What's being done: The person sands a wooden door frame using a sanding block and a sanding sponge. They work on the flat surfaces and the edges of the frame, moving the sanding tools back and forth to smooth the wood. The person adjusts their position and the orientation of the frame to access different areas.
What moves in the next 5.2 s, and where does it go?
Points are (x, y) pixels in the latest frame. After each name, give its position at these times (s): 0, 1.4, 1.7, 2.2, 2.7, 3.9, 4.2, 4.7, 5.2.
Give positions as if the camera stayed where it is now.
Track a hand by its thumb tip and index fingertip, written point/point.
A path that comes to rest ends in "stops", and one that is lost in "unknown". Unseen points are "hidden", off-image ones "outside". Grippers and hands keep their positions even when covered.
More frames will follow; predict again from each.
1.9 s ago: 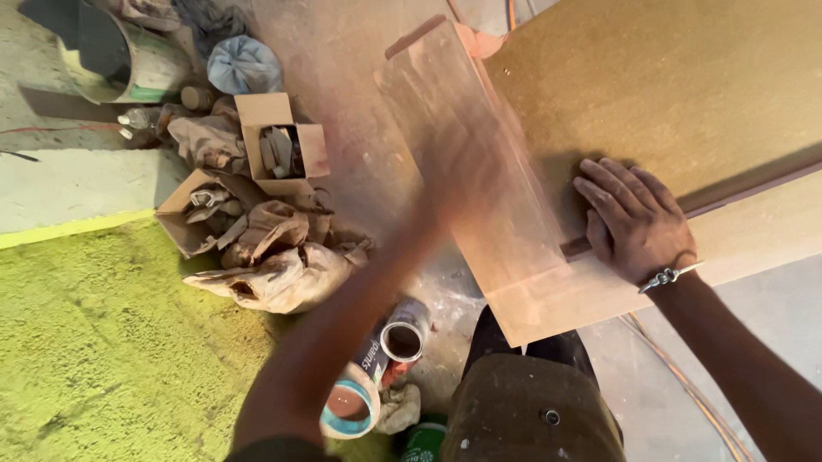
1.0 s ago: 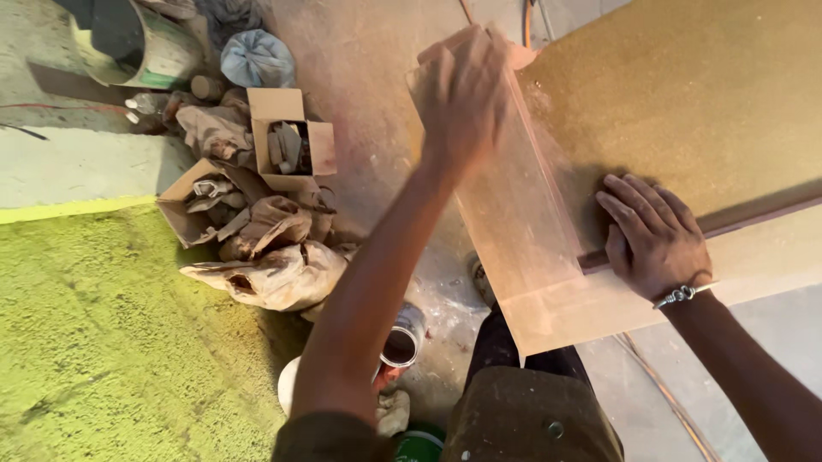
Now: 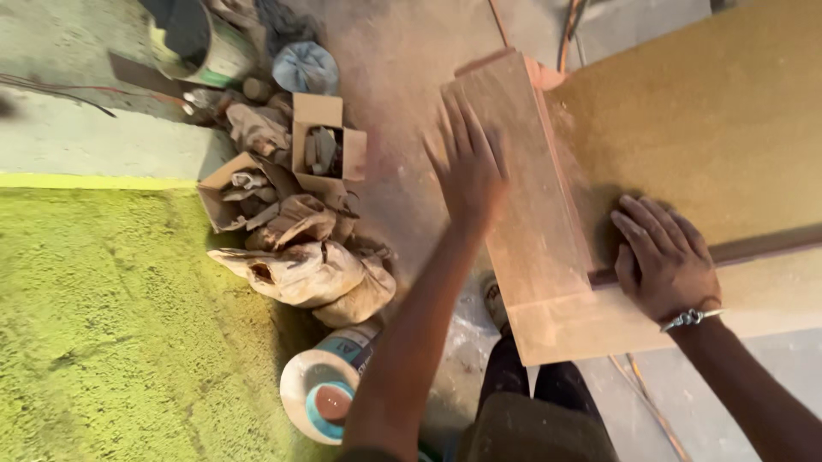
small sanding pad: hidden (625, 406) (607, 367) (594, 306) (529, 311) hidden hidden hidden hidden
left hand: (498, 134)/(461, 99) (612, 410)/(618, 377) (589, 342)/(589, 339) (523, 251)/(532, 216) (531, 243)/(544, 209) (558, 263)/(544, 215) (611, 320)/(606, 270) (761, 294)/(762, 237) (768, 288)/(773, 227)
right hand: (623, 242)/(616, 211) (651, 312)/(639, 270) (634, 392)/(603, 336) (573, 331)/(569, 296) (524, 339)/(519, 301) (704, 332)/(710, 291) (650, 321)/(653, 287) outside outside

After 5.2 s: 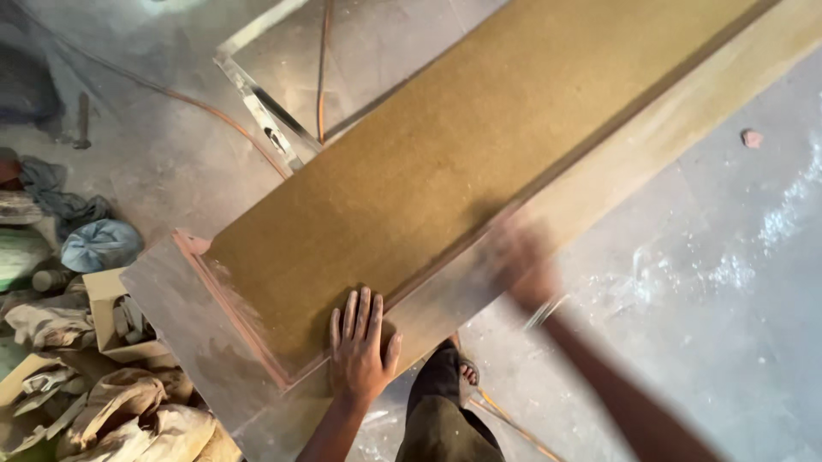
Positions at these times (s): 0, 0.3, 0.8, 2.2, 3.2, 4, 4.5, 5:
left hand: (399, 333)/(377, 293) (396, 335)/(377, 295) (604, 229)/(604, 179) outside outside outside outside outside
right hand: (494, 259)/(501, 229) (547, 223)/(547, 190) (616, 183)/(621, 138) outside outside outside outside outside

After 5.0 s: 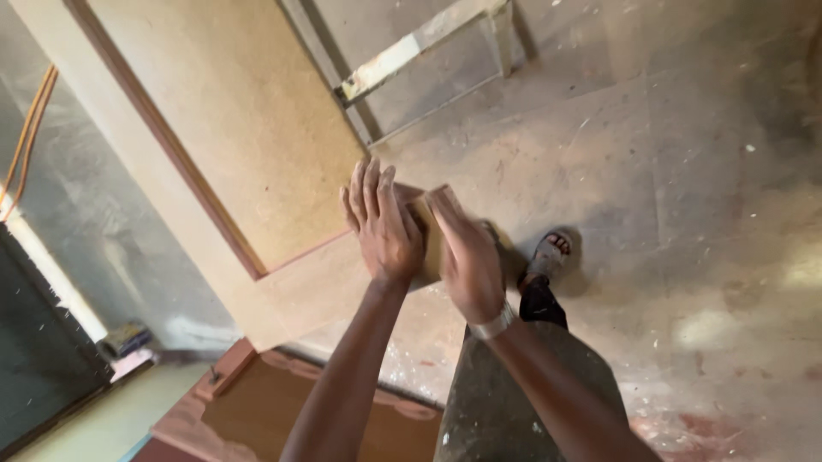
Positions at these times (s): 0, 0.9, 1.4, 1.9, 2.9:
small sanding pad: (446, 205) (519, 257) (444, 180) (477, 224) (423, 188)
left hand: (400, 202)/(389, 169) (394, 204)/(387, 171) (393, 206)/(381, 173) (390, 200)/(373, 168) (388, 222)/(354, 172)
right hand: (452, 241)/(440, 207) (517, 264)/(510, 245) (459, 178)/(459, 196) (467, 201)/(472, 212) (436, 199)/(418, 195)

